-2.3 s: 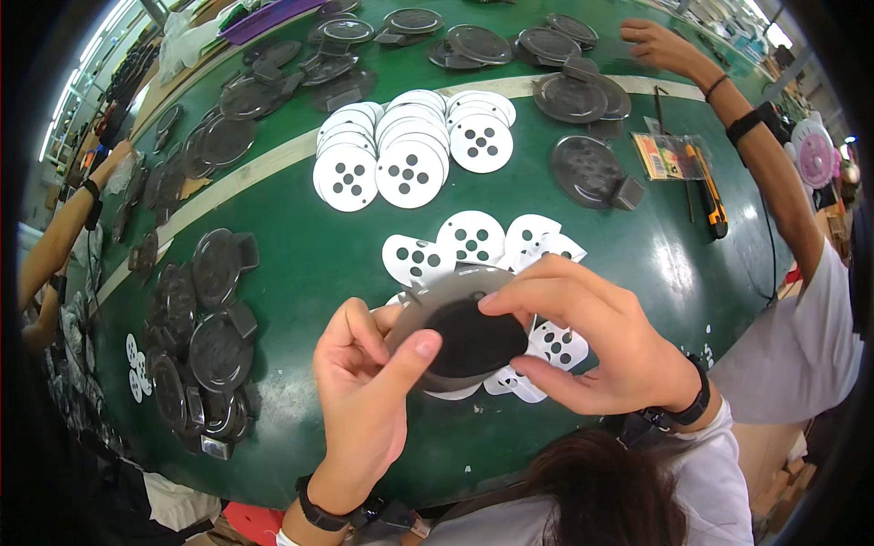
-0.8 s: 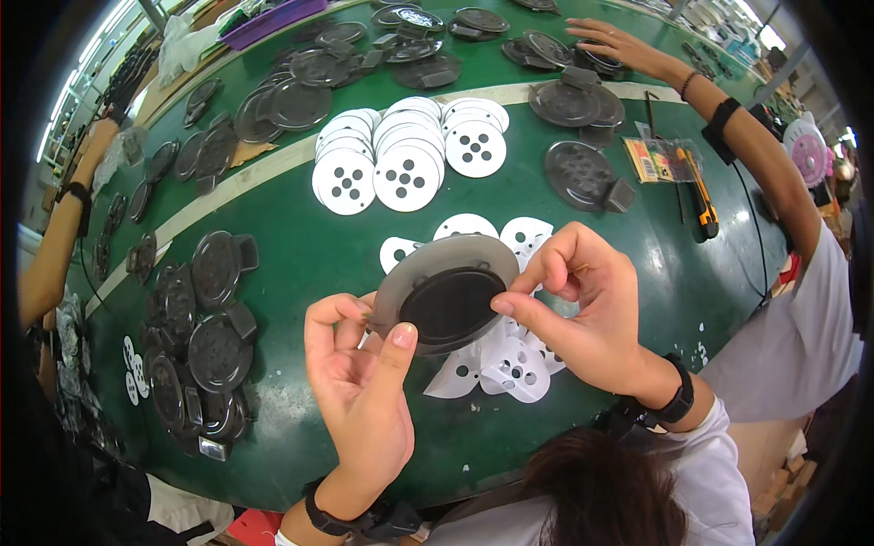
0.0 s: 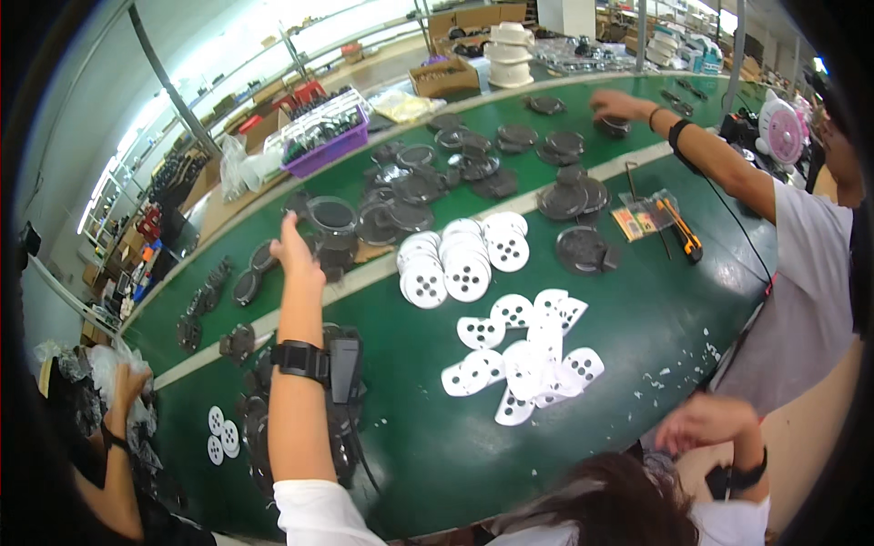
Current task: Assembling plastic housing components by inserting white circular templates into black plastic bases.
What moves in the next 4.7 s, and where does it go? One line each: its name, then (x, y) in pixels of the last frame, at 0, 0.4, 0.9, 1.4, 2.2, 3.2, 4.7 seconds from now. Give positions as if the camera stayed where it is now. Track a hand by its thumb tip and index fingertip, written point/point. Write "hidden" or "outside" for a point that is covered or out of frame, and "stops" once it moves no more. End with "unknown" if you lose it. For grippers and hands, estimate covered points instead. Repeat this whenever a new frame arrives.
dark round plastic base: hidden (446, 135) (446, 135) (401, 174) (364, 319) stops
dark round plastic base: hidden hidden hidden hidden (338, 220) (375, 205) hidden
dark round plastic base: hidden hidden hidden hidden (233, 272) (233, 272) (307, 235)
left hand: (303, 212)/(294, 223) (432, 192)/(396, 159) (457, 191)/(423, 165) (427, 143)/(402, 141) (347, 238)/(325, 207) (353, 257)/(345, 226) (320, 250)/(306, 226)
right hand: (674, 428)/(663, 444) (648, 441)/(640, 444) (584, 324)/(577, 319) (541, 174)/(524, 172) (692, 176)/(697, 172) (620, 106)/(618, 109) (537, 136)/(532, 139)

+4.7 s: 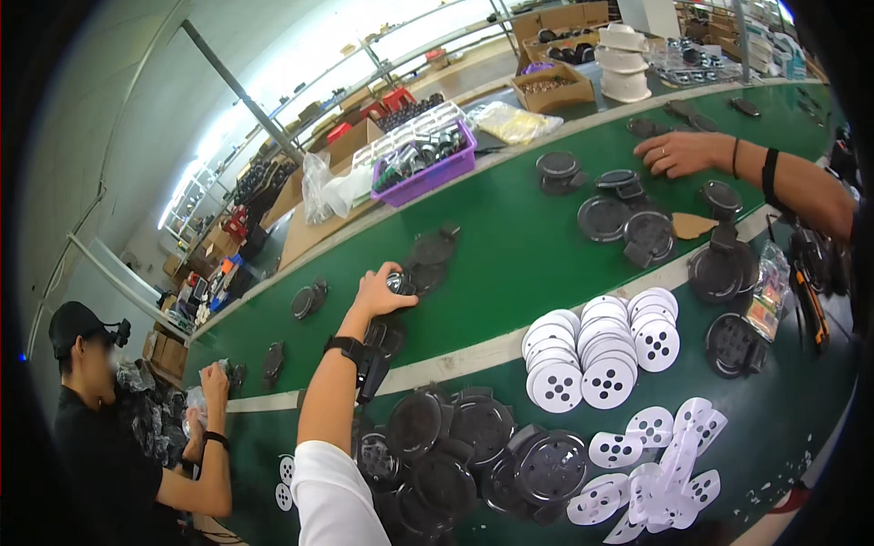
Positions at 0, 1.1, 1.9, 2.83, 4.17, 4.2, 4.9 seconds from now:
dark round plastic base: hidden (433, 233) (432, 536) hidden hidden hidden hidden
dark round plastic base: hidden hidden (395, 369) (482, 281) (352, 501) stops
dark round plastic base: hidden hidden hidden hidden (384, 319) (384, 319) (361, 318)
left hand: (416, 301)/(399, 270) (451, 245)/(429, 228) outside/(448, 517) (529, 511)/(502, 470) (510, 518)/(466, 486) (505, 523)/(461, 491) (511, 511)/(477, 494)
right hand: (668, 176)/(661, 180) (708, 374)/(706, 368) unknown

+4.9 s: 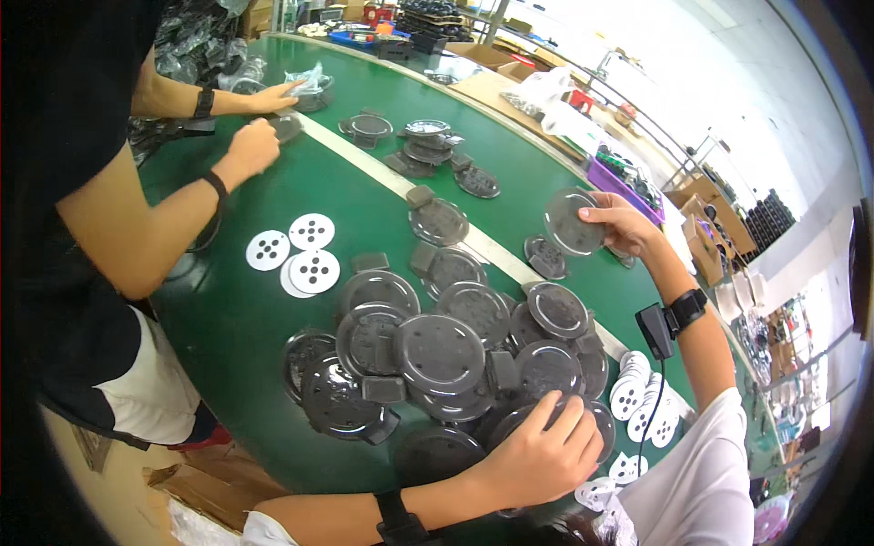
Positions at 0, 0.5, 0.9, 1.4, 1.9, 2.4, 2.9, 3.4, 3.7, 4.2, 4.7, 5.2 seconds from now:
dark round plastic base: (574, 221) (498, 356) (501, 359) (501, 359) (501, 359) (501, 359) (501, 359) (501, 359) (501, 359) hidden hidden hidden
dark round plastic base: (545, 257) (545, 257) (568, 234) (442, 272) stops
dark round plastic base: hidden hidden hidden (652, 274) (653, 280) (575, 256) (405, 426) stops
bunch of dark round plastic bases: (426, 136) (426, 136) (426, 136) (426, 136) (426, 136) (426, 136) (530, 203) (551, 219) (552, 207) (474, 311) stops
bunch of dark round plastic bases: (369, 127) (369, 127) (369, 127) (369, 127) (369, 127) (369, 127) (369, 127) (369, 127) (369, 127) (369, 127) (525, 230) (560, 221)
left hand: (590, 463)/(587, 433) (568, 437)/(562, 379) (565, 439)/(557, 385) (564, 442)/(551, 392) (562, 442)/(553, 392) (573, 439)/(572, 376) (569, 437)/(555, 386) (566, 438)/(548, 391) (582, 443)/(573, 394) (561, 422)/(572, 367) (575, 435)/(556, 377) (580, 447)/(563, 383)
right hand: (581, 209)/(570, 205) (559, 262)/(573, 245) (572, 223)/(570, 236) (656, 224)/(655, 233) (651, 273)/(657, 288) (595, 236)/(578, 244) (528, 196)/(553, 210) (553, 211)/(559, 217) (571, 189)/(547, 202) (542, 271)/(534, 269) (515, 230)/(534, 214) (552, 224)/(543, 209)

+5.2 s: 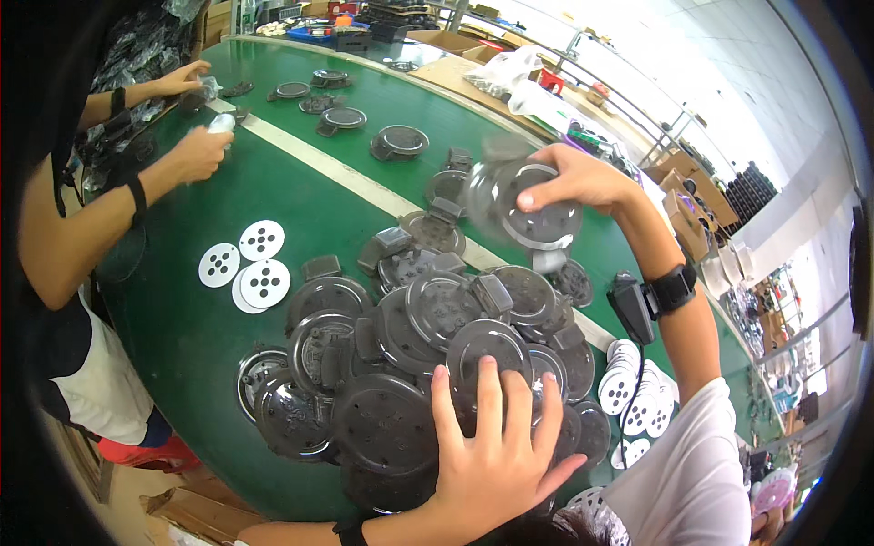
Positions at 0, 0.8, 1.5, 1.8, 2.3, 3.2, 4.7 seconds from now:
bunch of dark round plastic bases: (533, 205) (436, 329) stops
dark round plastic base: hidden (499, 195) (526, 209) (563, 197) (379, 248) (335, 240) (335, 240)
dark round plastic base: hidden hidden hidden hidden (501, 191) (534, 226) (491, 370)
left hand: (570, 456)/(546, 388) (569, 439)/(540, 376) unknown
right hand: (523, 208)/(514, 192) (490, 194)/(524, 188) (509, 189)/(519, 183) (546, 177)/(568, 166) (380, 173)/(409, 216) (540, 230)/(542, 201) (520, 201)/(538, 205)

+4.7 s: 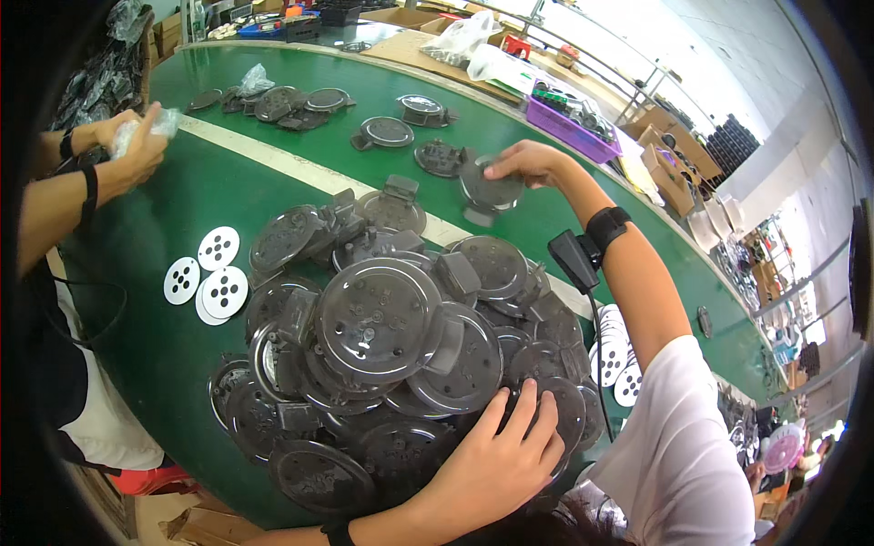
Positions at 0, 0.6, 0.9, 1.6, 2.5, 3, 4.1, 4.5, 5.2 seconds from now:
dark round plastic base: (490, 182) (478, 160) (551, 236) (550, 434) (585, 442) stops
bunch of white paper backings: hidden hidden (598, 496) (598, 496) (596, 479) (627, 424) (632, 447) (627, 458) (622, 459)
left hand: (545, 464)/(540, 436) (547, 475)/(548, 431) (552, 472)/(528, 458) (528, 477)/(551, 431) (575, 534)/(609, 478) (599, 502)/(656, 450) (611, 478)/(646, 438) (613, 479)/(648, 427) (618, 506)/(640, 443)
right hand: (485, 170)/(506, 173) (490, 149)/(504, 158) (561, 215)/(567, 212) unknown

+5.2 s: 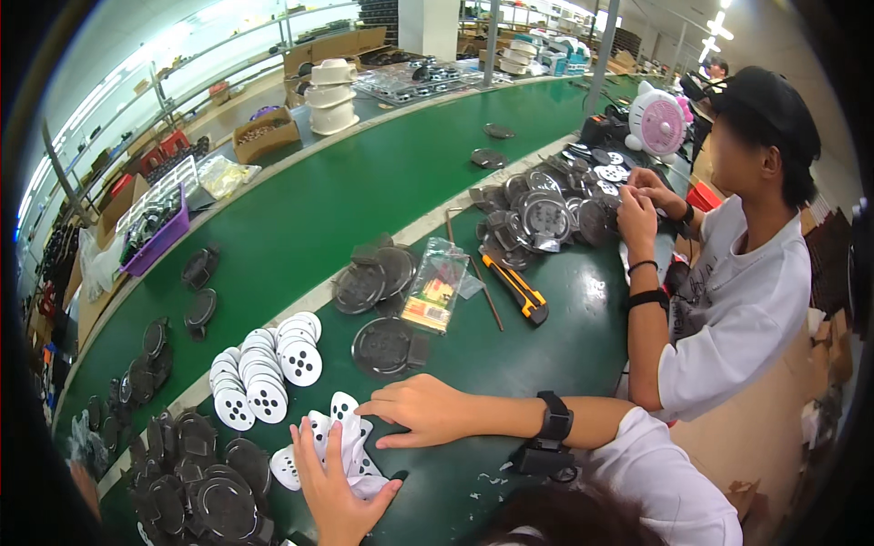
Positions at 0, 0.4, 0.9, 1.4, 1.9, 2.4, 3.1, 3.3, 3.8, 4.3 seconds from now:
bunch of white paper backings: (344, 450) (358, 446) (370, 438) (363, 445) outside hidden hidden hidden hidden hidden
white perforated paper backing: (285, 467) (285, 467) (285, 467) (285, 467) (285, 467) (310, 488) outside hidden hidden hidden
left hand: (403, 481)/(334, 429) (393, 471)/(308, 423) (408, 466)/(371, 434) (373, 455)/(367, 458) outside unknown
right hand: (386, 444)/(368, 413) (397, 430)/(380, 405) (395, 412)/(386, 396) (399, 387)/(393, 378) (408, 386)/(400, 380) (351, 443)/(340, 434) outside outside outside (329, 543)/(294, 533)

